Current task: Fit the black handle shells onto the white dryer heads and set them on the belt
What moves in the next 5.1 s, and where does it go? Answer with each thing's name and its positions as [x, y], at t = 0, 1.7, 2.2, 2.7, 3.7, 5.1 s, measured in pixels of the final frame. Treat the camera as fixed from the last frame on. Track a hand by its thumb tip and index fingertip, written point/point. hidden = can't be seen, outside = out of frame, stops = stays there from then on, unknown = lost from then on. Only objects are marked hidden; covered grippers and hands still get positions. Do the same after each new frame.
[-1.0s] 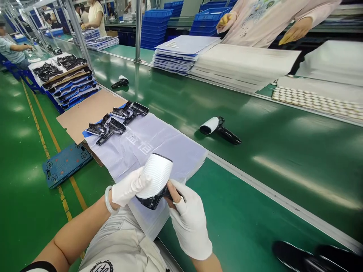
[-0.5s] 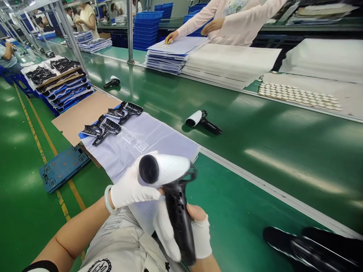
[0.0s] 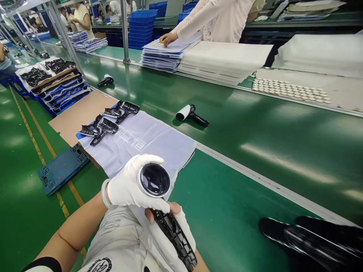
white and black hair dryer body: [160, 200] [177, 202] [185, 209] [182, 209] [177, 205] hidden
left hand: [170, 217]/[160, 161] [171, 223]/[156, 161] [152, 176]/[160, 165] [171, 223]/[159, 164] [171, 217]/[162, 162] [88, 141]/[87, 141]

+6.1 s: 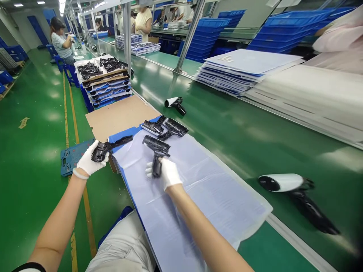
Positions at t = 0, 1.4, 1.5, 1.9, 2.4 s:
black and white dryer half shell: [107, 149] [223, 258] [222, 257] [167, 248] [180, 253]
black and white dryer half shell: [157, 150] [235, 266] [232, 264] [182, 254] [202, 267]
right hand: [156, 155]/[153, 158] outside/[189, 258] outside/[191, 255] [203, 258]/[193, 238] [200, 260]/[219, 252]

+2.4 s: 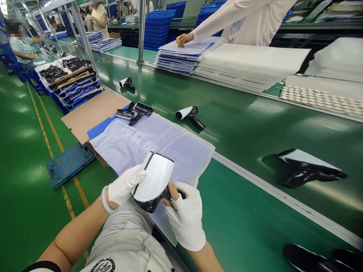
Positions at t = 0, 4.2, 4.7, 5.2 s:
black and white dryer half shell: [146, 185] hidden hidden outside
black and white dryer half shell: [156, 183] outside hidden hidden
right hand: [164, 189]/[166, 172] outside unknown

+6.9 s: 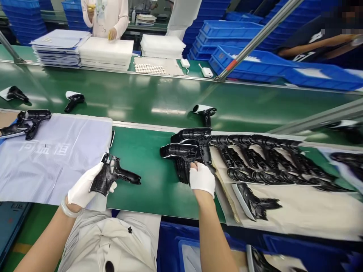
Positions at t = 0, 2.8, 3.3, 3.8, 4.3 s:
black and white dryer half shell: [111, 174] hidden [115, 166] stops
black and white dryer half shell: [14, 127] [36, 163] [42, 166] [58, 174] [78, 157]
black and white dryer half shell: [35, 119] [49, 153] [55, 166] [52, 165] [71, 154]
left hand: [106, 160]/[114, 170] [12, 158]/[38, 150] [24, 159]/[53, 153] [32, 167]/[61, 154] [33, 169]/[59, 155]
right hand: [194, 162]/[192, 163] [71, 159]/[59, 149] [81, 169]/[62, 157] [80, 168]/[60, 161] [71, 175]/[70, 187]

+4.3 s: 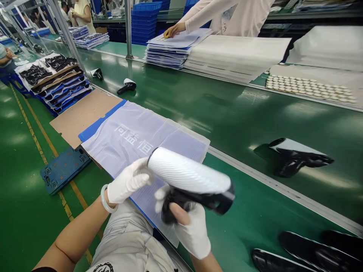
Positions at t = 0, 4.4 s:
black and white dryer half shell: [187, 186] [176, 216]
black and white dryer half shell: [190, 184] [179, 203]
left hand: [151, 177]/[160, 166] [191, 240]/[166, 165]
right hand: [170, 199]/[156, 204] [169, 186]/[164, 181]

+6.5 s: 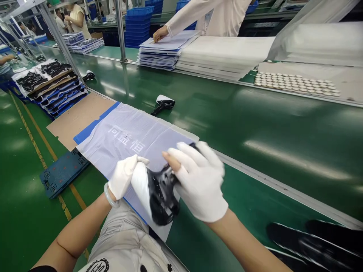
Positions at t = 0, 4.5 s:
blue plastic divider board: [126, 138] [77, 122]
left hand: [138, 155]/[149, 162] [68, 146]/[64, 143]
right hand: [172, 168]/[167, 161] [171, 196]/[168, 202]

